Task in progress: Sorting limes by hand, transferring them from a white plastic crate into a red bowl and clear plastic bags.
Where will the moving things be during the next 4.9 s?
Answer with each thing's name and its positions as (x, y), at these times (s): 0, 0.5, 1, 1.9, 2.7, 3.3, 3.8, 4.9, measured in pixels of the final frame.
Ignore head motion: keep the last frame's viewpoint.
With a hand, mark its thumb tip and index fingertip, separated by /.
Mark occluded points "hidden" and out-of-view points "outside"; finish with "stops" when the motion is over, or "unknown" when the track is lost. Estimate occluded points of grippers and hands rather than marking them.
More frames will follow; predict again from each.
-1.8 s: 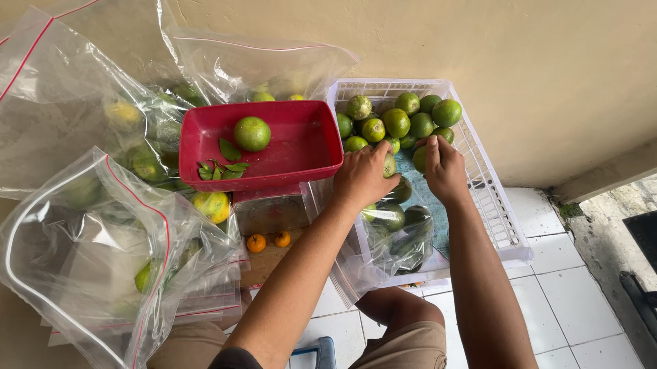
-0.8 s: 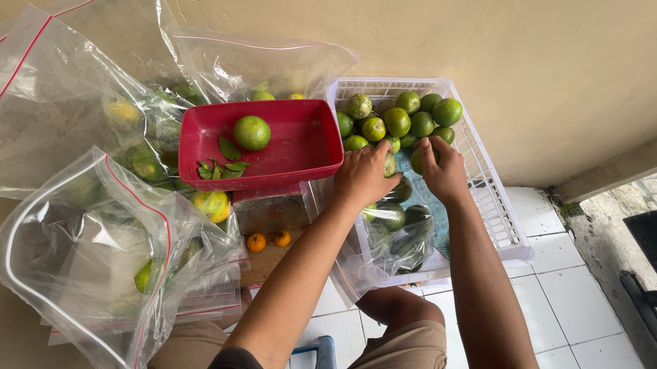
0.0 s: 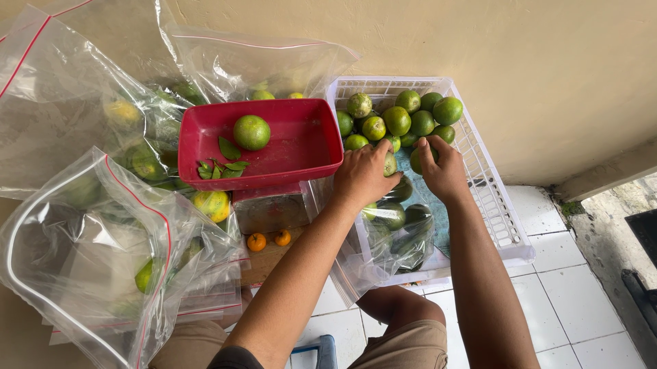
left hand: (401, 173)/(390, 156) (401, 173)/(389, 155) (401, 173)/(389, 155) (404, 168)/(391, 153) (398, 176)/(391, 153) (388, 172)/(385, 140) (397, 170)/(394, 142) (395, 176)/(387, 151)
right hand: (424, 138)/(415, 144) (421, 139)/(413, 144) (421, 140)/(413, 146) (437, 136)/(416, 144) (410, 146)/(427, 140) (406, 154)/(428, 130) (413, 143)/(419, 134) (404, 158)/(409, 162)

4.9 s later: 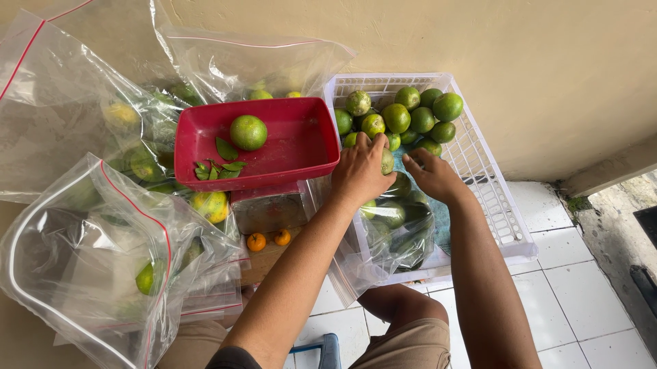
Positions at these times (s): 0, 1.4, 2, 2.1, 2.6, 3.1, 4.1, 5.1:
pale mottled lime: (385, 161) (421, 138) (220, 135) (210, 138) (212, 139) (209, 134) stops
left hand: (393, 174)/(385, 149) (399, 172)/(400, 170) (234, 204)/(199, 171) (229, 205)/(187, 172) (235, 197)/(200, 164) (335, 212)/(334, 193) (386, 166)/(372, 143) (377, 163)/(364, 140)
right hand: (402, 156)/(408, 160) (409, 144)/(436, 119) (216, 158)/(203, 110) (207, 156)/(198, 115) (202, 149)/(204, 119) (314, 145)/(309, 117) (386, 158)/(384, 152) (399, 165)/(382, 153)

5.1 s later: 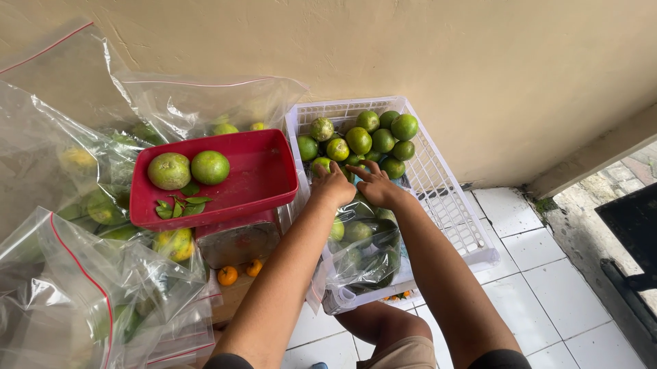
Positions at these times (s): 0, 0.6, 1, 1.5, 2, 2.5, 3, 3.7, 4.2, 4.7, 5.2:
yellow-green lime: (358, 140) (358, 140) (358, 140) (358, 140) (358, 140) (360, 148) (357, 162) (362, 159) (362, 166) (348, 154) (350, 156)
left hand: (344, 184)/(331, 163) (345, 190)/(334, 169) (343, 187)/(334, 171) (344, 186)/(335, 172) (344, 186)/(336, 174) (345, 186)/(336, 174) (347, 187)/(335, 176) (353, 184)/(338, 159) (375, 184)/(363, 146) (363, 167)/(342, 138) (366, 171)/(344, 141)
right hand: (366, 184)/(349, 174) (360, 184)/(357, 155) (355, 182)/(359, 156) (356, 175)/(364, 135) (358, 171)/(364, 132) (364, 166)/(366, 133) (348, 177)/(363, 148) (359, 150)/(370, 145) (368, 141)/(354, 144) (355, 179)/(358, 174) (371, 173)/(373, 170)

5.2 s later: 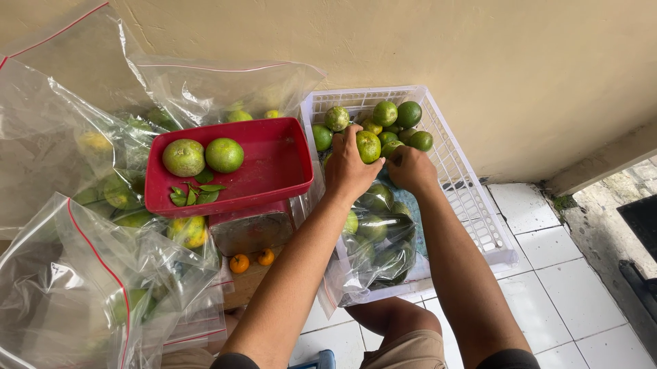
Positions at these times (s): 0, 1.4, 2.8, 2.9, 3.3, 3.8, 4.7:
dark green lime: (393, 152) (393, 165) (393, 157) stops
left hand: (382, 163)/(361, 130) (384, 172)/(368, 139) stops
right hand: (387, 165)/(389, 162) (383, 178)/(390, 157) (384, 169)/(391, 147) (385, 168)/(391, 148) (385, 158)/(392, 143) (391, 146)/(393, 142) (392, 141)/(393, 151)

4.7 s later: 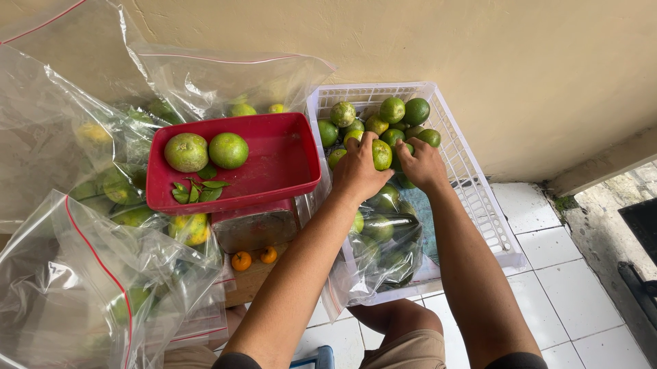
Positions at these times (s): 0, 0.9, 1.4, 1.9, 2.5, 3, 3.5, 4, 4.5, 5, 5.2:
right hand: (400, 139)/(400, 149) (404, 133)/(397, 147) (396, 143)/(404, 143) (405, 137)/(394, 137) (402, 136)/(397, 137) (394, 142)/(392, 141) (391, 142)/(399, 136) (394, 156)/(411, 130) (394, 160)/(409, 133) (389, 164)/(403, 139) (388, 162)/(405, 136)

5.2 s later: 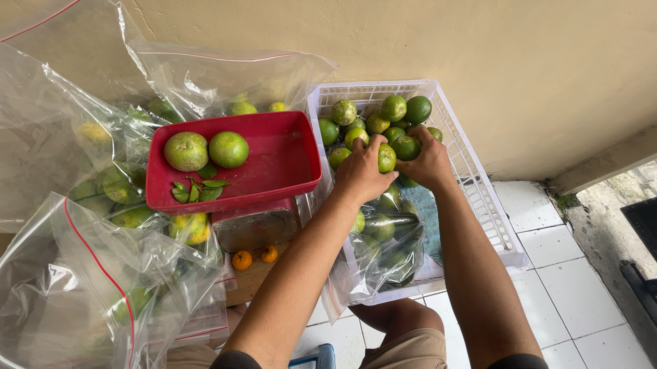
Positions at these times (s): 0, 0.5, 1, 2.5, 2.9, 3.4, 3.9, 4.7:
yellow-green lime: (384, 158) (384, 158) (384, 158) (382, 150) (381, 156) (381, 153) (378, 152) (375, 145)
dark green lime: (407, 148) (408, 145) (406, 147) (409, 145) (407, 144) (402, 154) (397, 163) (402, 155)
left hand: (394, 177)/(386, 144) (394, 176)/(385, 145) (394, 178)/(385, 146) (396, 148)/(388, 140) (383, 138)/(386, 147) (396, 161)/(386, 146) (386, 172)/(382, 139) (387, 160)/(368, 128)
right hand: (389, 161)/(406, 135) (393, 156)/(412, 131) (389, 161)/(408, 136) (393, 154)/(406, 132) (392, 139)/(402, 133) (394, 159)/(390, 148) (386, 177)/(389, 158) (406, 125)/(394, 132)

